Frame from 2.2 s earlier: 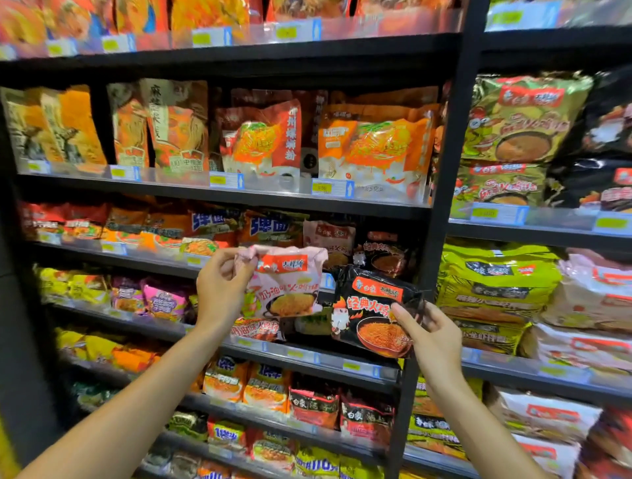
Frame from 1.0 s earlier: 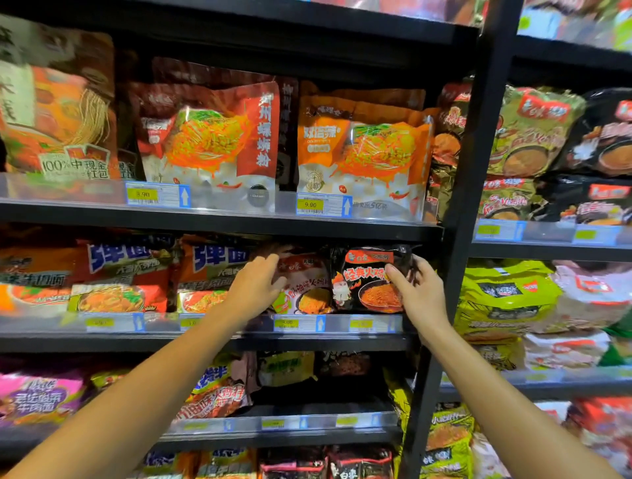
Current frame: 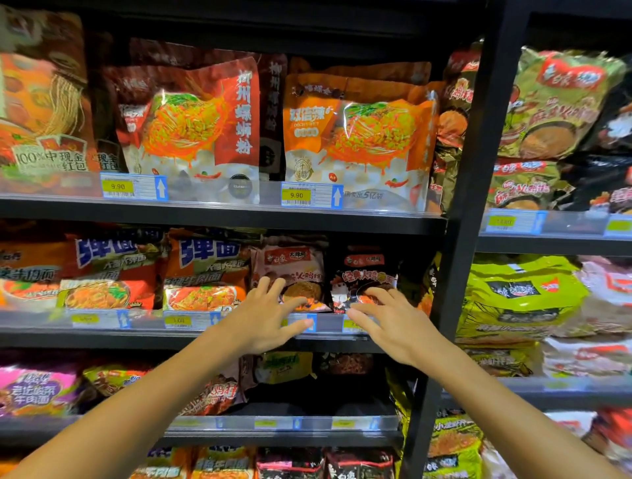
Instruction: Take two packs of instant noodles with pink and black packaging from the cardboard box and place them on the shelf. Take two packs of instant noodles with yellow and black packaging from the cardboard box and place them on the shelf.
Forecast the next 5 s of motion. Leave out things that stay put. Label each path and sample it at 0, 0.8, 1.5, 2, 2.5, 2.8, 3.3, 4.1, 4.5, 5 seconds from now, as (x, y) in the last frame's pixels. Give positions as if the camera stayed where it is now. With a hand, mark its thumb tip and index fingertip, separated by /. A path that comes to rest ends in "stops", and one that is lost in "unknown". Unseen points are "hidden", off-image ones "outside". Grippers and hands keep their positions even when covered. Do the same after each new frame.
left hand: (307, 320)/(305, 297) (300, 331)/(292, 304) outside outside unknown
right hand: (351, 311)/(351, 303) (369, 330)/(366, 288) outside outside unknown

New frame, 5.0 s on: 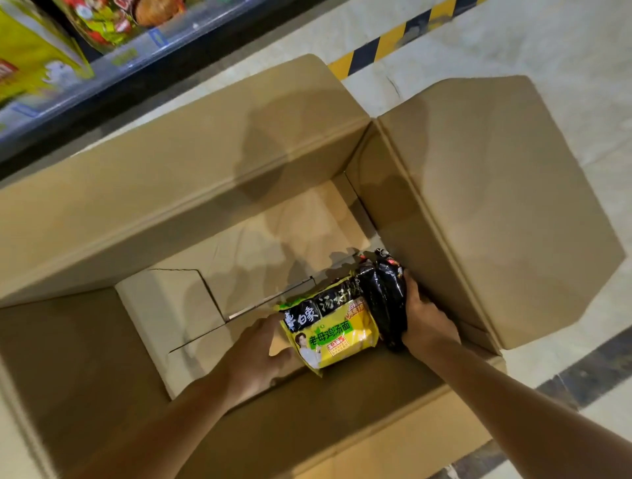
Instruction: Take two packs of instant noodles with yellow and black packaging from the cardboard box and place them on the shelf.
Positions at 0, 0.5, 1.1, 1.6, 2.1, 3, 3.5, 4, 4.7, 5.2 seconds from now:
yellow noodle pack with black band: (328, 324) (327, 324) (325, 326) (92, 338) hidden hidden hidden hidden hidden hidden
black noodle pack with large white lettering: (391, 296) (391, 276) (381, 276) (323, 303) hidden hidden hidden hidden hidden hidden
left hand: (292, 346)/(286, 309) (313, 346)/(288, 318) (316, 334)/(302, 333) (20, 405)/outside unknown
right hand: (403, 328)/(411, 269) (403, 307)/(417, 260) (404, 307)/(399, 270) (389, 306)/(377, 281) unknown

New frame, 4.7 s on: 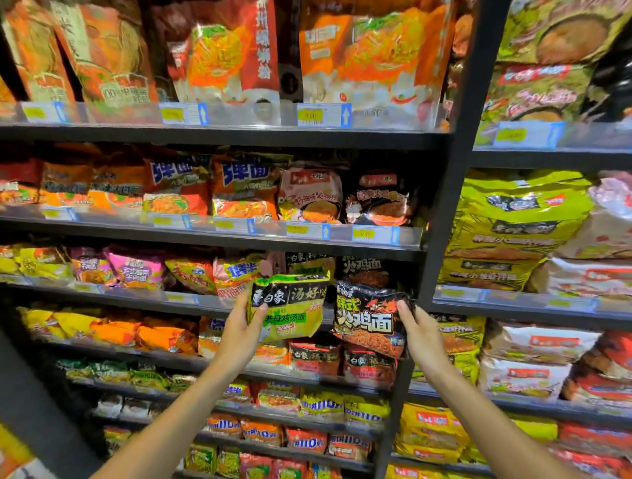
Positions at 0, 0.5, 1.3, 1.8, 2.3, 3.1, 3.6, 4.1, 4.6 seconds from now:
yellow noodle pack with black band: (289, 306) (307, 272) (315, 279) (305, 278) stops
black noodle pack with large white lettering: (371, 318) (372, 285) (364, 283) (352, 286) (349, 283) (361, 282) stops
left hand: (267, 302)/(251, 283) (287, 275)/(288, 258) (297, 283)/(303, 282) (309, 292)/(308, 284) (311, 293)/(308, 289) (306, 306)/(305, 293) (294, 375)/(291, 348) outside outside
right hand: (400, 301)/(387, 309) (396, 269)/(392, 272) (389, 280)/(386, 279) (354, 288)/(369, 273) (347, 294)/(354, 264) (357, 305)/(365, 283) (346, 387)/(352, 351) outside outside

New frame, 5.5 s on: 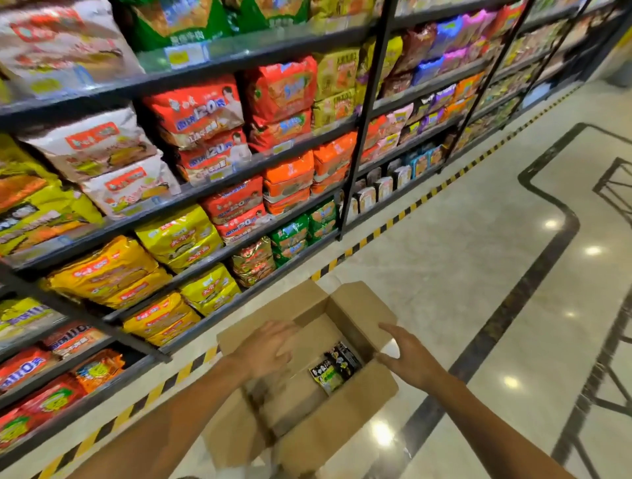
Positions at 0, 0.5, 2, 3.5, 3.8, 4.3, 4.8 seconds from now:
yellow noodle pack with black band: (327, 375) (327, 375) (330, 374) (241, 285) (224, 281) (135, 336) outside
black noodle pack with large white lettering: (345, 359) (345, 359) (346, 339) (326, 280) (327, 268) (293, 283) outside
left hand: (295, 348)/(300, 323) (309, 343)/(311, 333) (322, 382)/(321, 375) (229, 291)/(222, 283) (202, 293)/(192, 273) (86, 388)/(91, 377) outside
right hand: (375, 351)/(380, 323) (357, 341)/(360, 326) (350, 349)/(350, 341) (340, 275)/(338, 273) (349, 258)/(342, 256) (318, 263)/(323, 287) outside/(56, 363)

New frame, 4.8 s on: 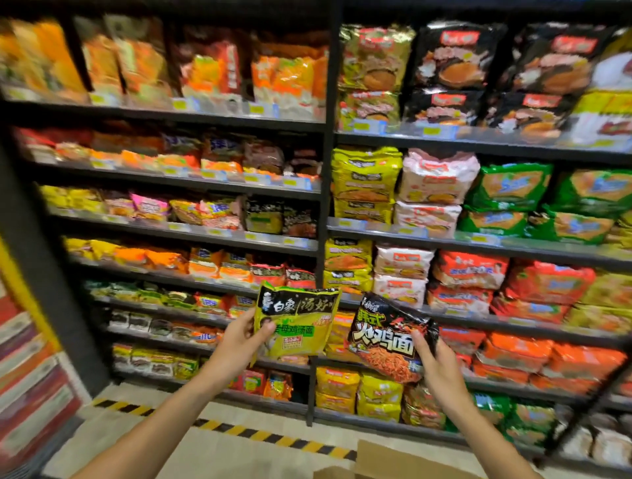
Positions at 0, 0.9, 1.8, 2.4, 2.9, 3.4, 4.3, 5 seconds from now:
yellow noodle pack with black band: (295, 321) (197, 261) (253, 215) (264, 221) (265, 225) (259, 222) stops
black noodle pack with large white lettering: (392, 338) (274, 263) (290, 227) stops
left hand: (270, 320)/(271, 314) (172, 256)/(167, 246) (236, 212)/(236, 201) (250, 214)/(249, 214) (243, 227)/(249, 215) (256, 229)/(259, 223) (249, 215)/(254, 210) (259, 170)/(259, 166)
right hand: (407, 326)/(410, 347) (278, 249)/(286, 266) (296, 218)/(300, 228) (299, 215)/(313, 218) (301, 215)/(303, 220) (296, 226)/(300, 221) (275, 225)/(273, 216) (277, 168)/(286, 170)

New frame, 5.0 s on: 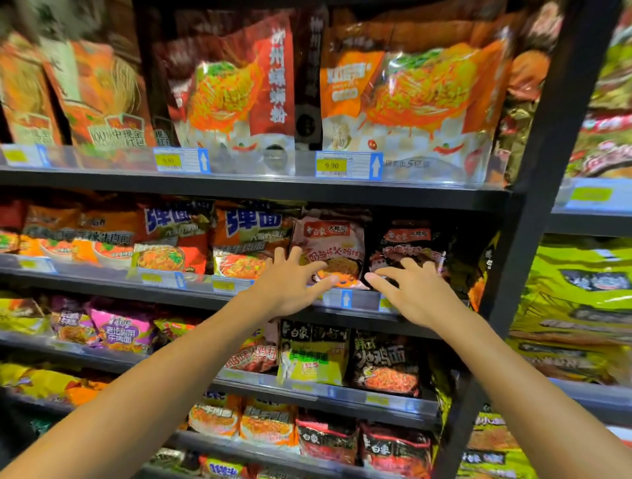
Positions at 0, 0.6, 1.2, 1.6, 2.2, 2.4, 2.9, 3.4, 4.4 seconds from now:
left hand: (330, 281)/(322, 263) (152, 270)/(168, 256) (99, 259)/(116, 245) (25, 258)/(52, 249) outside/(3, 233) outside outside/(6, 242) outside outside
right hand: (370, 277)/(377, 270) (178, 275)/(202, 252) (108, 265)/(127, 237) (37, 269)/(71, 250) (17, 267)/(45, 246) (19, 264)/(48, 245) (52, 284)/(77, 243) outside/(18, 333) unknown

